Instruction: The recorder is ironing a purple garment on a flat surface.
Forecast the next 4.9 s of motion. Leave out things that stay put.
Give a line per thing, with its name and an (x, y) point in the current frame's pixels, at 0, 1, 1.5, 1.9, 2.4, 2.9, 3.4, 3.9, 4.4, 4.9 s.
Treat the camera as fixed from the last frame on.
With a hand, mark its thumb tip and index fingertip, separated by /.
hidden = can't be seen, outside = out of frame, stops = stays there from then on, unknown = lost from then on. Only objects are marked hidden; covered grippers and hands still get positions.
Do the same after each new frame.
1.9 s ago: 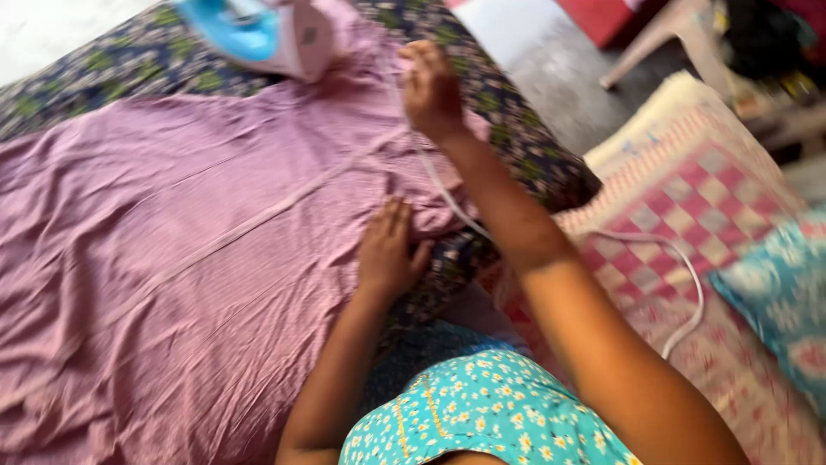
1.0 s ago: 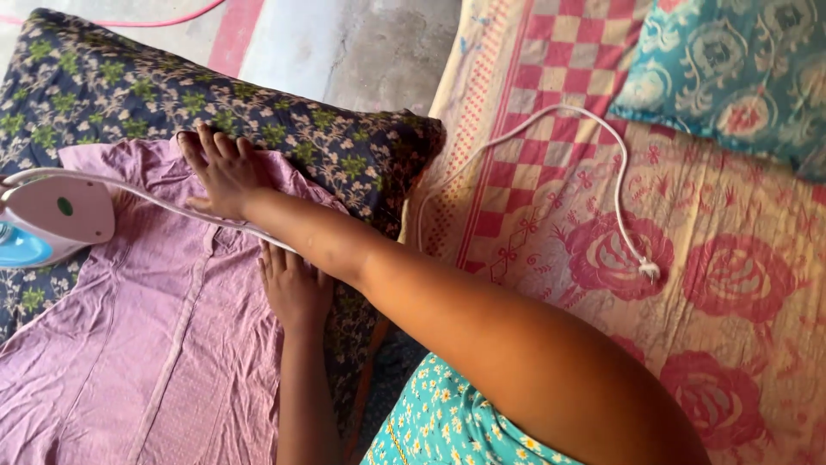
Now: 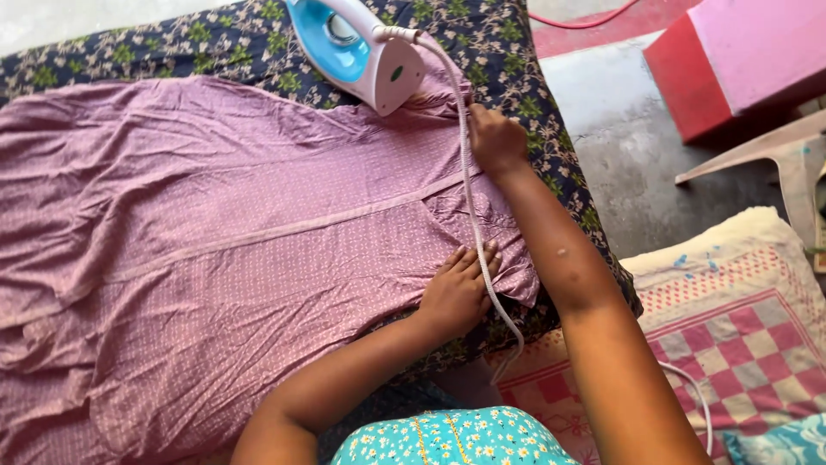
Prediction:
purple dotted garment: (219, 252) (258, 244) (246, 238) (243, 233) (267, 228) (278, 231) (279, 233) (294, 226) (274, 237) (284, 231)
left hand: (489, 293)/(497, 254) (503, 302)/(511, 243) (467, 180)/(443, 137) (474, 180)/(450, 137) (465, 213)/(434, 166) (492, 240)/(468, 190) (482, 248)/(465, 202) (410, 314)/(404, 282) (379, 337)/(379, 318) (315, 359)/(312, 346)
right hand: (470, 118)/(472, 107) (495, 109)/(521, 93) (483, 82)/(494, 71) (488, 83)/(504, 81) (479, 172)/(487, 137) (504, 198)/(515, 172) (527, 187)/(529, 178) (433, 301)/(422, 279) (417, 313)/(407, 301) (357, 334)/(346, 328)

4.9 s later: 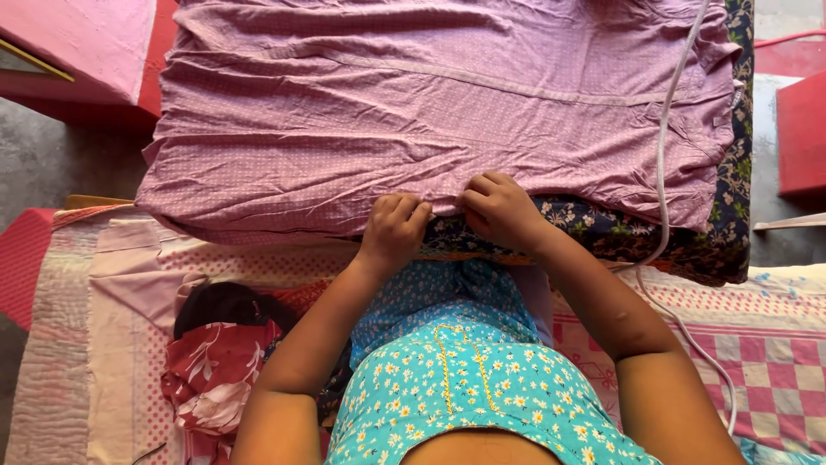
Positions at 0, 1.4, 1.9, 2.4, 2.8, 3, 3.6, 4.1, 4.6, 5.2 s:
blue and white steam iron: hidden outside outside (561, 48) (531, 116) (523, 118) (519, 128) (452, 139) (511, 160) (467, 166)
purple dotted garment: (426, 97) (384, 97) (384, 97) (384, 97) (384, 97) (391, 103) (393, 98) (380, 102) (400, 111) (401, 107)
left hand: (427, 216)/(428, 203) (533, 86)/(522, 33) (526, 82)/(509, 28) (511, 144)/(499, 85) (467, 221)/(467, 178) (459, 240)/(458, 204) (436, 227)/(441, 216) (447, 228)/(439, 220) (445, 205)/(405, 154) (424, 219)/(360, 169)
right hand: (467, 211)/(460, 200) outside outside (581, 46)/(589, 11) (555, 122)/(555, 87) (506, 105)/(557, 88) (508, 124)/(549, 101) (438, 136)/(483, 107) (511, 165)/(546, 135) (467, 174)/(498, 140)

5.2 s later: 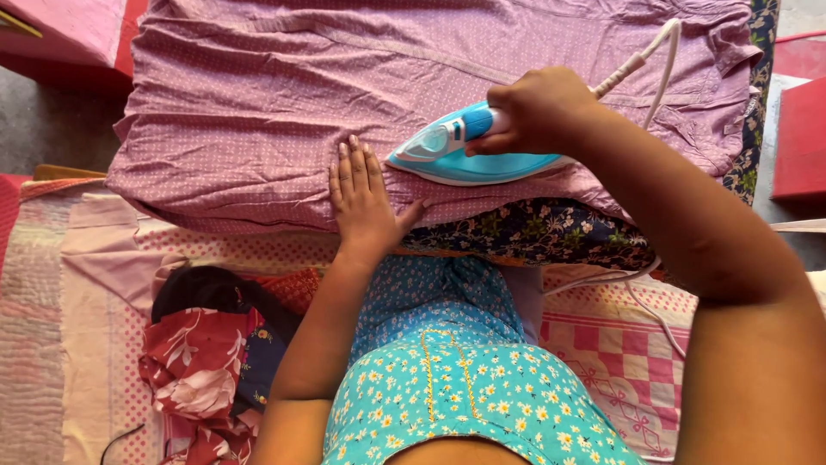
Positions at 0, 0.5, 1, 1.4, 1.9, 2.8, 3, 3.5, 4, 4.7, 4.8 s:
blue and white steam iron: (475, 149) (515, 157) (480, 162) (500, 166) (460, 178) (390, 180) (412, 176) (440, 172) (446, 160) (398, 119) (404, 121)
left hand: (426, 202)/(361, 146) (394, 204)/(374, 178) (406, 229)/(412, 219) (409, 233)/(416, 222) (408, 231)/(408, 227) (346, 207)/(338, 200) (343, 204)/(328, 189) (372, 207)/(342, 179) (352, 149)/(330, 114) (364, 153)/(313, 113) (361, 152)/(312, 109)
right hand: (474, 158)/(510, 122) (518, 166)/(552, 132) (482, 176)/(513, 136) (508, 176)/(538, 141) (466, 198)/(491, 156) (373, 192)/(413, 150) (405, 192)/(442, 147) (420, 167)/(473, 139) (431, 157)/(482, 128) (390, 115)/(422, 84) (405, 120)/(429, 93)

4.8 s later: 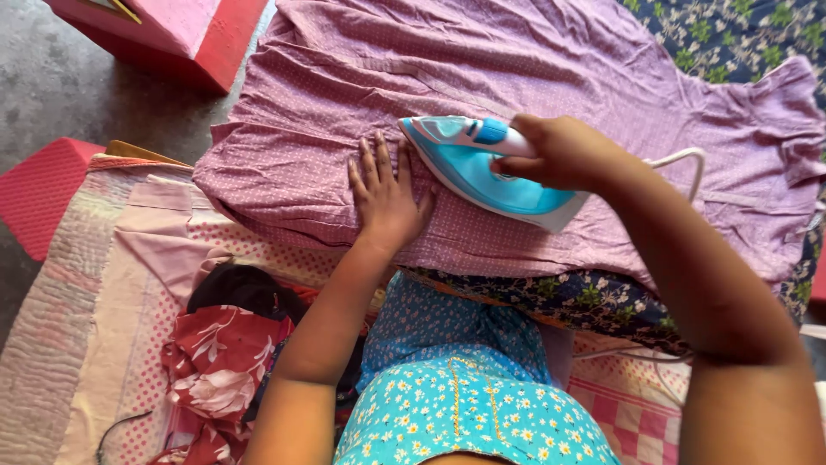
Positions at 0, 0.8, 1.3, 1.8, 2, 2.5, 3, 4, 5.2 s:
blue and white steam iron: (490, 171) (472, 163) (484, 155) (499, 165) (485, 153) (475, 147) (475, 147) (462, 135) (465, 135)
left hand: (434, 188)/(396, 139) (413, 170)/(380, 127) (377, 88)/(364, 63) (372, 79)/(365, 67) (374, 65)/(367, 54) (363, 44)/(359, 34) (371, 82)/(368, 66) (343, 39)/(346, 36) (346, 26)/(349, 19)
right hand: (494, 172)/(518, 148) (455, 141)/(496, 137) (469, 129)/(516, 129) (489, 141)/(532, 138) (473, 126)/(516, 128) (460, 120)/(505, 123) (462, 122)/(508, 122) (443, 101)/(484, 105) (447, 108)/(488, 112)

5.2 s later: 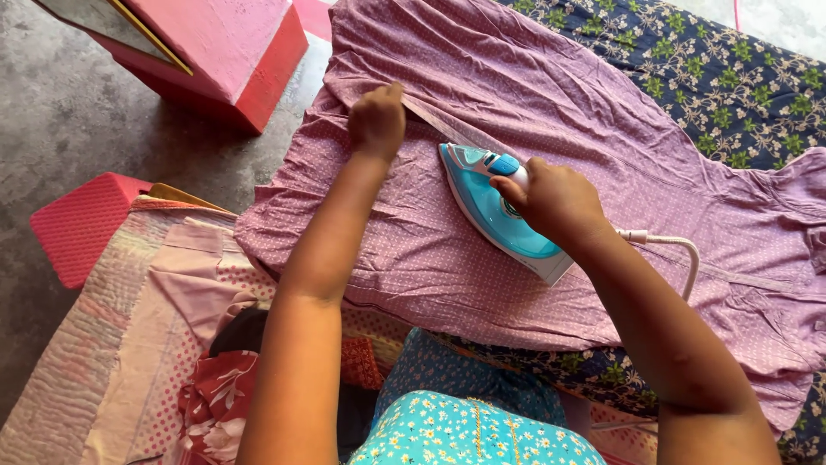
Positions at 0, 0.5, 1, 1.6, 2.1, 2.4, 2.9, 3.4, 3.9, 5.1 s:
blue and white steam iron: (505, 207) (503, 207) (523, 226) (551, 224) (551, 228) (541, 218) stops
purple dotted garment: (523, 174) (519, 178) (525, 186) (520, 188) (517, 182) (506, 175) (484, 166) (479, 165) (475, 166) (466, 171)
left hand: (393, 94)/(396, 88) (430, 146)/(411, 104) (458, 160)/(461, 128) (457, 162)/(456, 129) (460, 165)/(459, 132) (478, 86)/(482, 63) (497, 44)/(499, 35) outside outside (423, 21)/(428, 19)
right hand: (493, 185)/(530, 189) (491, 185)/(530, 187) (516, 203)/(557, 206) (555, 199)/(593, 210) (552, 207)/(588, 208) (550, 152)/(569, 158) (554, 68)/(558, 69) (564, 31)/(576, 29) (570, 27)/(575, 18) (504, 30)/(503, 23)

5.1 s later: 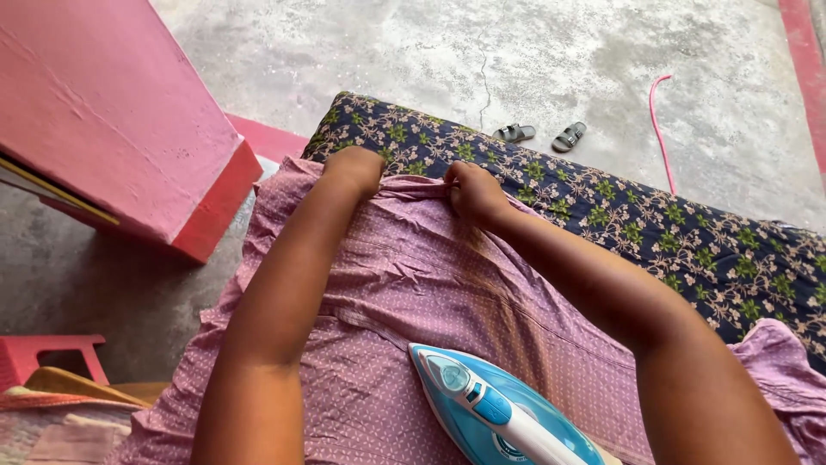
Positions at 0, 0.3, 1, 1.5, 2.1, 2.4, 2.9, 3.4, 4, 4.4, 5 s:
blue and white steam iron: (503, 416) (503, 416) (503, 416) (503, 416) (503, 416) (503, 416) (503, 416) (503, 416) (503, 416) (505, 420) (550, 397)
purple dotted garment: (419, 329) (418, 318) (424, 324) (417, 316) (420, 302) (420, 319) (449, 345) (475, 355) (484, 344) (521, 393) (521, 393)
left hand: (369, 177)/(375, 173) (373, 148)/(376, 143) (368, 150)/(368, 139) (350, 151)/(348, 147) (358, 153)/(343, 120) (381, 161)/(359, 143) (469, 219)/(458, 182) (509, 236)/(503, 197) (502, 245)/(489, 205) (474, 268)/(463, 219) (455, 280)/(442, 244)
right hand: (451, 187)/(451, 180) (437, 168)/(443, 162) (409, 156)/(407, 149) (392, 156)/(386, 146) (382, 163)/(370, 129) (406, 178)/(411, 146) (480, 252)/(478, 211) (530, 243)/(531, 210) (536, 236)/(546, 214) outside/(501, 393) (570, 434)/(587, 410)

